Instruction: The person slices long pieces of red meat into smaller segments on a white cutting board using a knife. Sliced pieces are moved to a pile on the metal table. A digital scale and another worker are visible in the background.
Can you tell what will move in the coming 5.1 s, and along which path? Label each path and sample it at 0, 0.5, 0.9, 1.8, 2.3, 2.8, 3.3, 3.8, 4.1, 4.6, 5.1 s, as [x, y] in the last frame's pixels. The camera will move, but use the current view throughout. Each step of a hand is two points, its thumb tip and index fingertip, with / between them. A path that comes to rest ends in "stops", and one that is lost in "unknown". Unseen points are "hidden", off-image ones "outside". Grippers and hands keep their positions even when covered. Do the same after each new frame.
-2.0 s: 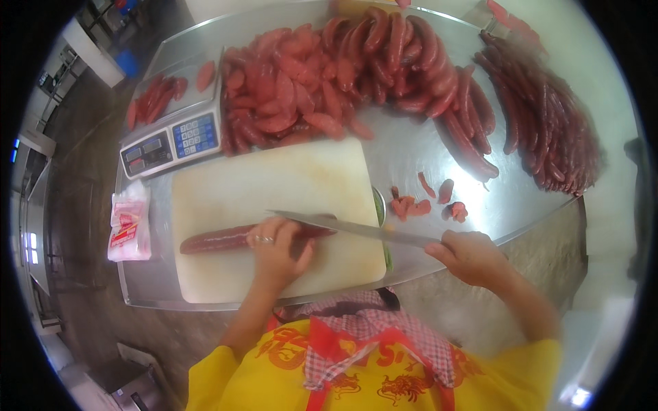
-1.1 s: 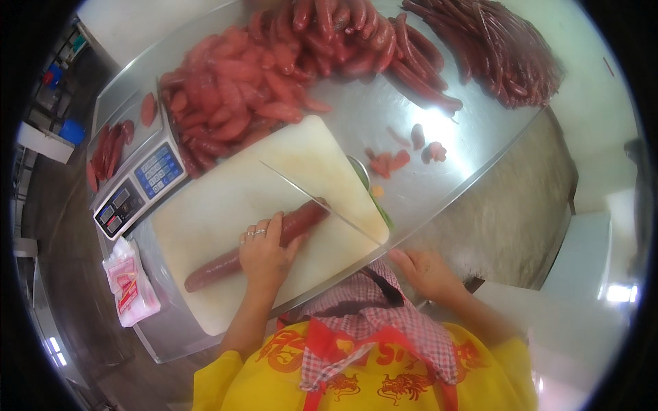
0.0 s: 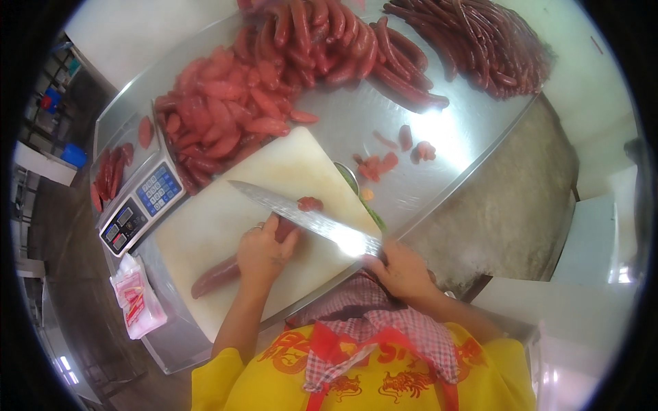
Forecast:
long kitchen knife: [324, 225] [330, 207] [392, 189] [287, 231] [281, 237] [292, 240] [315, 245] [311, 253] [236, 260] [259, 263] [289, 266]
long red sausage: [257, 249] [264, 260] [263, 259] [260, 260] [256, 261] [250, 265] [239, 272] [237, 273] [233, 277] [228, 278] [223, 280]
small sausage end scrap: [309, 204] [342, 199] [371, 175] hidden hidden hidden hidden hidden hidden hidden hidden
left hand: [299, 231]/[278, 217] [309, 244]/[287, 219] [307, 247]/[289, 234] [305, 247]/[296, 244] [304, 247]/[294, 245] [294, 252]/[284, 248] [285, 260]/[274, 258] [274, 267]/[263, 265] [272, 268]/[262, 264] [261, 274]/[250, 272] [253, 278]/[242, 275]
right hand: [364, 261]/[385, 255] [373, 246]/[378, 274] [426, 217]/[429, 244] [339, 217]/[360, 215] [336, 228]/[356, 221] [347, 235]/[372, 229] [374, 236]/[394, 231] [371, 241]/[398, 240] [288, 259]/[317, 252] [311, 256]/[346, 255] [346, 258]/[382, 258]

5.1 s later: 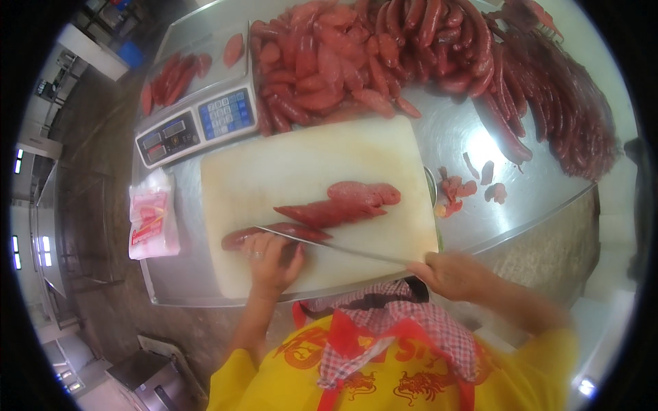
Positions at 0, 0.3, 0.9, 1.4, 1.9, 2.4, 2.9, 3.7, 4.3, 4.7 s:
long kitchen knife: [341, 249] [279, 227] [268, 228] [263, 236] [298, 251] [313, 260] [288, 256] [379, 244] [412, 236] [385, 48]
long red sausage: [265, 236] [261, 237] [255, 237] [249, 240] [242, 245] [241, 245] [236, 246] hidden hidden hidden
bunch of red sausage slices: [338, 207] [338, 207] [338, 207] [338, 207] [338, 207] [338, 207] [338, 207] [303, 197] [328, 192] [312, 52]
left hand: [297, 245]/[289, 240] [291, 244]/[283, 240] [280, 246]/[271, 243] [273, 248]/[265, 245] [261, 248]/[252, 242] [253, 250]/[245, 242] [247, 250]/[237, 243] [227, 223]/[219, 214] [370, 203]/[317, 186] [329, 29]/[283, 11]
right hand: [405, 265]/[430, 275] [342, 243]/[371, 252] [321, 246]/[341, 246] [324, 256]/[344, 254] [363, 279]/[388, 276] [375, 284]/[403, 287] [350, 277]/[378, 279] [435, 246]/[446, 271] [439, 235]/[442, 267] [413, 77]/[426, 100]

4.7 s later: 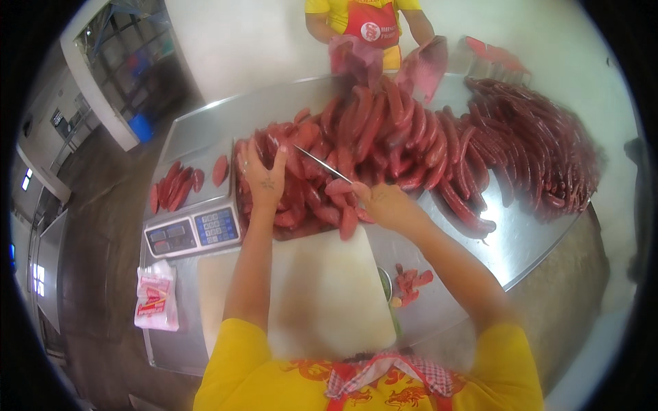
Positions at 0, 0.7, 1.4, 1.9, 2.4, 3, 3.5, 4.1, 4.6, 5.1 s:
long kitchen knife: [332, 171] [437, 199] [457, 210] [351, 304] [361, 320] [358, 311] [354, 323] [351, 330] [348, 334] [322, 326]
thick red sausage: hidden [331, 119] [320, 165] [293, 314] [292, 323] [292, 324] [287, 325] [280, 326] stops
left hand: [290, 155]/[255, 139] [333, 105]/[324, 103] [301, 213]/[283, 184] [300, 325]/[291, 307] [321, 330]/[314, 323] [319, 333]/[311, 325] [320, 330]/[313, 323] [321, 331]/[312, 325] [313, 332]/[305, 327] [313, 334]/[304, 327]
right hand: [355, 194]/[372, 209] [471, 254]/[465, 277] [480, 278]/[461, 304] [408, 325]/[417, 332] [417, 326]/[439, 323] [421, 329]/[438, 333] [405, 337]/[428, 337] [400, 344]/[421, 343] [403, 351]/[420, 348] [372, 345]/[393, 346]

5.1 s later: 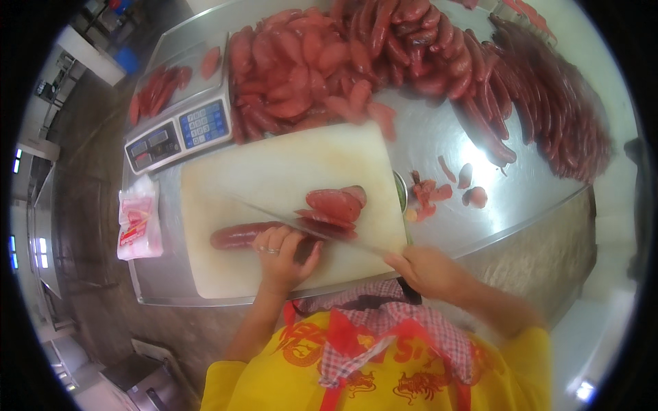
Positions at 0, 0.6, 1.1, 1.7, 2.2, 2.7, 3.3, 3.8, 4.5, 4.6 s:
long kitchen knife: [324, 234] [321, 231] [279, 223] [272, 226] [280, 240] [262, 213] [256, 210] [261, 205] [282, 217] [290, 218]
thick red sausage: [269, 235] [268, 234] [264, 238] [253, 240] [246, 254] [244, 224] [240, 227] [246, 227] [275, 236] [277, 237]
left hand: [312, 244]/[303, 235] [304, 243]/[292, 234] [299, 249]/[287, 243] [287, 249]/[277, 244] [276, 247]/[266, 247] [263, 220]/[253, 213] [250, 230]/[239, 226] [253, 229]/[241, 225] [272, 237]/[258, 232] [274, 236]/[261, 231]
right hand: [383, 261]/[404, 265] [379, 256]/[397, 263] [335, 253]/[354, 251] [324, 249]/[339, 249] [313, 263]/[330, 260] [287, 224]/[310, 233] [298, 227]/[326, 239] [302, 224]/[333, 239] [326, 230]/[349, 241] [332, 232]/[353, 242]

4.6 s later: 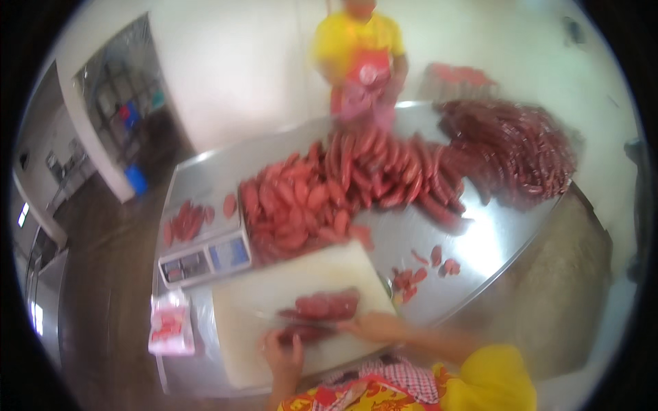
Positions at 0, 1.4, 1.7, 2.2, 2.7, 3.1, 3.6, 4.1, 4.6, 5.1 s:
long kitchen knife: [306, 323] [340, 345] [276, 330] [285, 337] [330, 351] [321, 350] [291, 338] [383, 314] [359, 267] [364, 201]
thick red sausage: [298, 336] [286, 341] [283, 340] [282, 343] [280, 349] [279, 350] [273, 341] hidden hidden hidden
bunch of wide red sausage slices: [326, 306] [326, 306] [326, 306] [326, 306] [326, 306] [326, 306] [326, 306] [328, 301] [318, 242] [300, 174]
left hand: [295, 336]/[285, 332] [301, 344]/[295, 339] [298, 347]/[292, 343] [296, 349]/[292, 344] [289, 350]/[282, 343] [286, 350]/[281, 345] [276, 347]/[266, 343] [293, 296]/[283, 287] [313, 238]/[285, 236] [303, 165]/[291, 162]
right hand: [340, 326]/[361, 334] [394, 347]/[418, 350] [316, 341]/[342, 342] [328, 348]/[350, 348] [377, 355]/[400, 361] [374, 355]/[394, 357] [329, 341]/[354, 348] [415, 315]/[429, 343] [371, 262]/[388, 294] [393, 226]/[399, 255]

